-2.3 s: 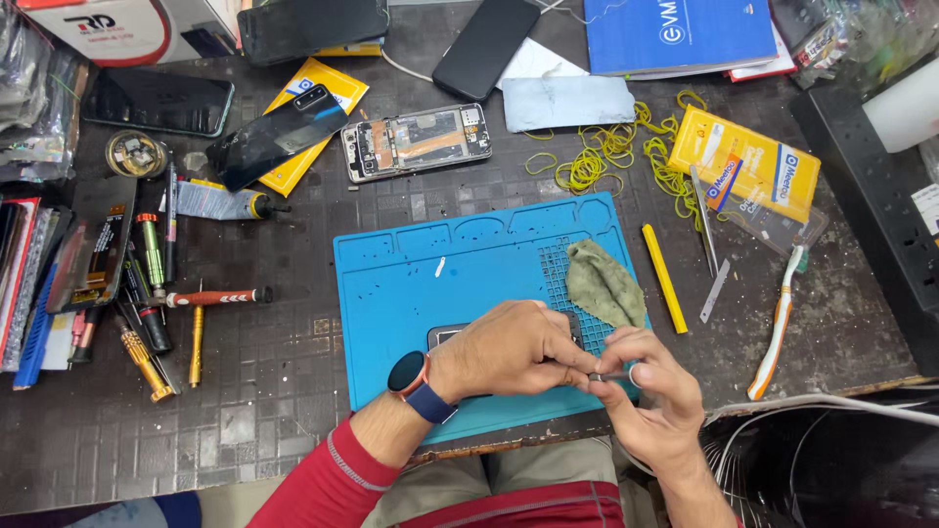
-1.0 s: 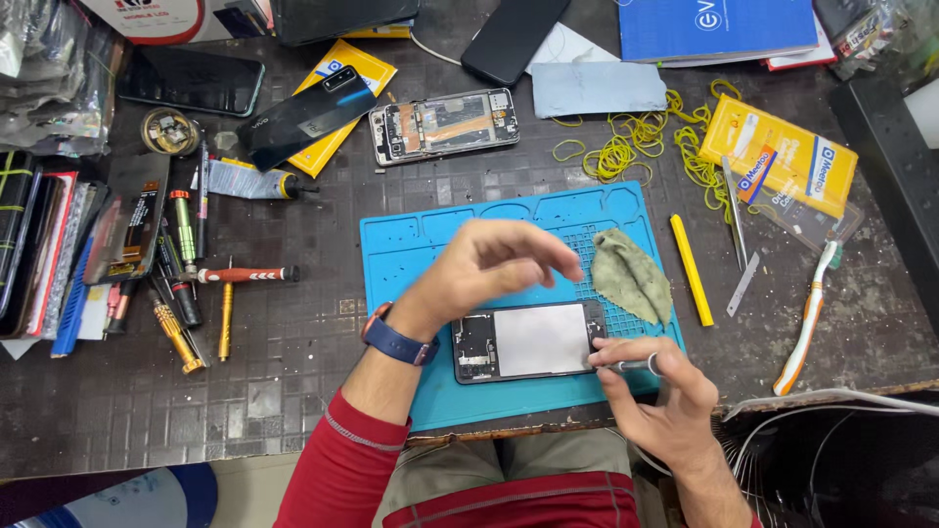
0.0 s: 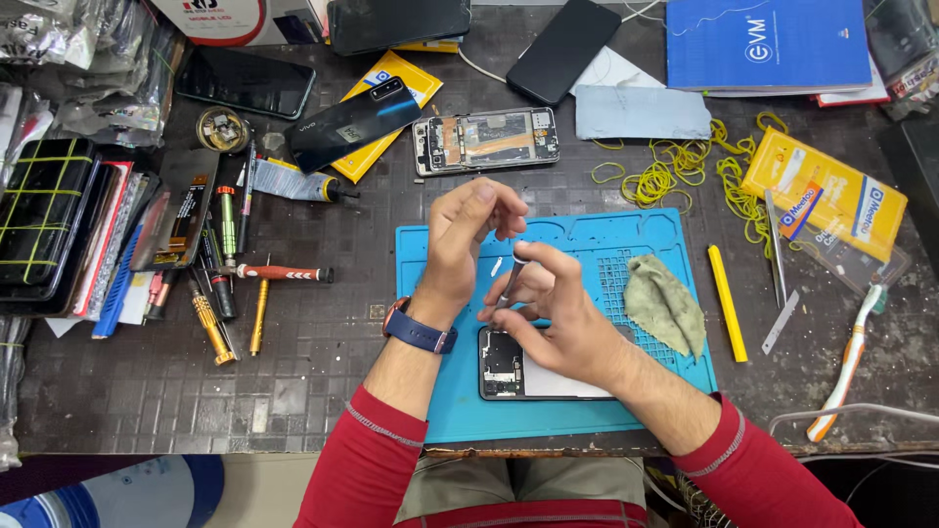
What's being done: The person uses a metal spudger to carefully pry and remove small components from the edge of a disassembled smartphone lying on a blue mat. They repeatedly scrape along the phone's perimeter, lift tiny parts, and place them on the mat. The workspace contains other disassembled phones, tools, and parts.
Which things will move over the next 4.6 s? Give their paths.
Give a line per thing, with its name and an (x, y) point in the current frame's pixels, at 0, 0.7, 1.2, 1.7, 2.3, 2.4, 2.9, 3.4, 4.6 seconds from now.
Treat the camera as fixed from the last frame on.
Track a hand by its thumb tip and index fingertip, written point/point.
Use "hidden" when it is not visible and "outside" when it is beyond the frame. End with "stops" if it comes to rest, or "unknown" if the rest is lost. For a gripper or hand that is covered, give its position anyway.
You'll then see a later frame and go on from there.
slim silver screwdriver: (509, 286) (491, 312) (492, 310) (489, 305) (490, 314) (491, 310) (485, 312) (491, 308) (495, 308)
left hand: (483, 190)/(517, 210) (475, 187)/(514, 210) (462, 185)/(512, 209) (447, 180)/(508, 208) (433, 177)/(506, 207) stops
right hand: (502, 317)/(520, 247) (488, 335)/(487, 294) (497, 320)/(485, 288) (484, 331)/(488, 286) (496, 323)/(487, 290) (494, 323)/(487, 286) (493, 325)/(486, 292) (493, 328)/(494, 286) (497, 327)/(496, 288)

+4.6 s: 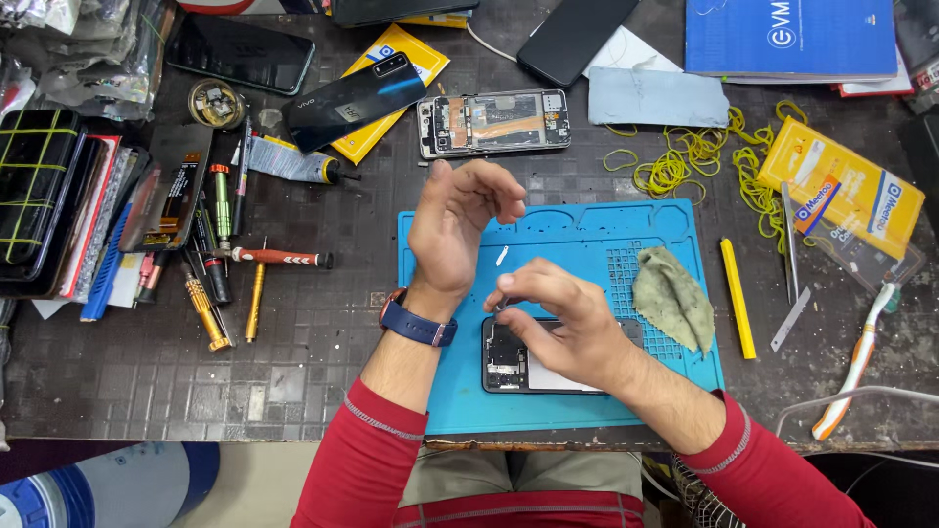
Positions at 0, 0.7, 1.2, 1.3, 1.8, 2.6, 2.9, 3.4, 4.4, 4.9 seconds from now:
right hand: (500, 320)/(501, 281) (499, 320)/(495, 291) (497, 327)/(496, 293) (498, 325)/(496, 294) (493, 324)/(496, 283) (492, 332)/(494, 292) (499, 322)/(494, 296) (493, 331)/(491, 294) (498, 327)/(492, 302) (491, 331)/(493, 291)

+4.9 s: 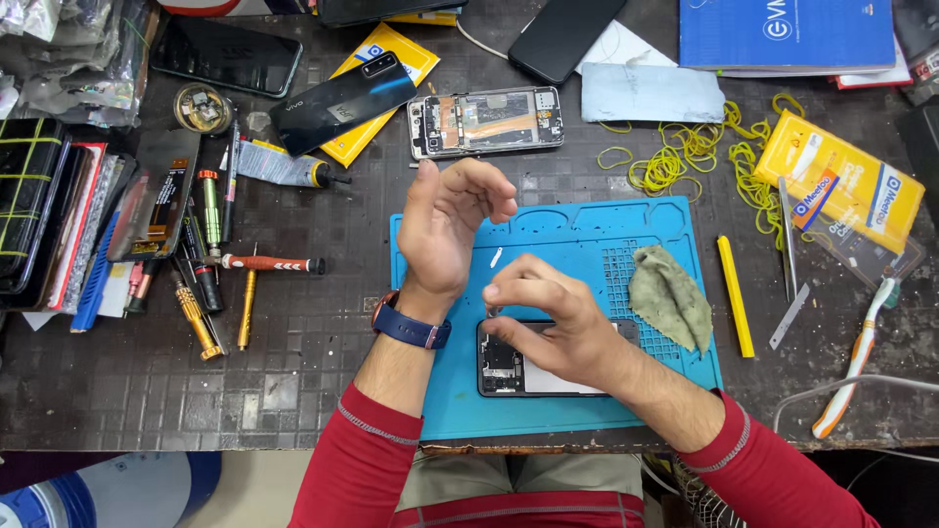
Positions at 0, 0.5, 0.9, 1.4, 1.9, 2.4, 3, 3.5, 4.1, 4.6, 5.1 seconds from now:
slim silver screwdriver: (490, 308) (485, 313) (497, 300) (500, 291) (500, 292) (513, 282) (519, 296) (481, 322) (200, 281) (242, 287) (242, 287)
black ribbed screwdriver: hidden hidden outside (84, 468) (203, 382) (309, 305) (473, 285) (457, 329) (590, 243) (694, 206) (716, 364)
left hand: (419, 162)/(503, 194) (288, 220)/(395, 234) outside outside outside/(30, 527) (353, 331)/(373, 333) (482, 320)/(462, 325) (454, 335)/(451, 322) (208, 303)/(194, 299) (256, 295)/(203, 287) (601, 391)/(584, 318)
right hand: (488, 332)/(489, 293) (494, 326)/(487, 297) (494, 323)/(496, 281) (498, 316)/(498, 266) (497, 312)/(500, 260) (529, 272)/(549, 229) (522, 290)/(559, 262) (512, 298)/(495, 288) (577, 236)/(581, 215) (659, 222)/(749, 178) (680, 368)/(779, 333)

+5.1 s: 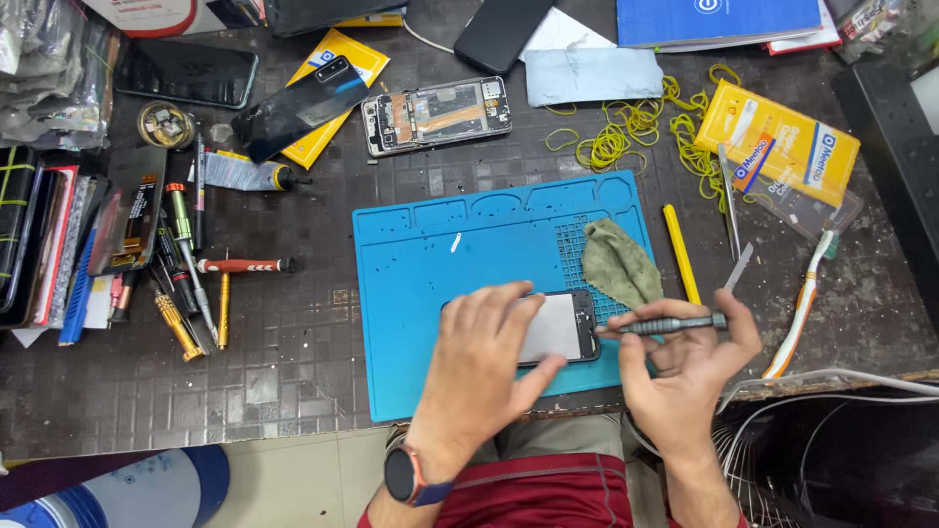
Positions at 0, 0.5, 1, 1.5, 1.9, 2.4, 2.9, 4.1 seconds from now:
black ribbed screwdriver: (660, 326) (658, 363) (650, 360) (634, 369) (624, 368) (613, 367) (616, 361) (625, 360)
left hand: (555, 361)/(532, 293) (573, 376)/(547, 300) stops
right hand: (631, 333)/(711, 290) (623, 371)/(701, 336) (615, 366)/(690, 332) (612, 374)/(639, 367) (615, 378)/(634, 351) (609, 374)/(627, 352) (624, 382)/(627, 348) (609, 366)/(626, 345)

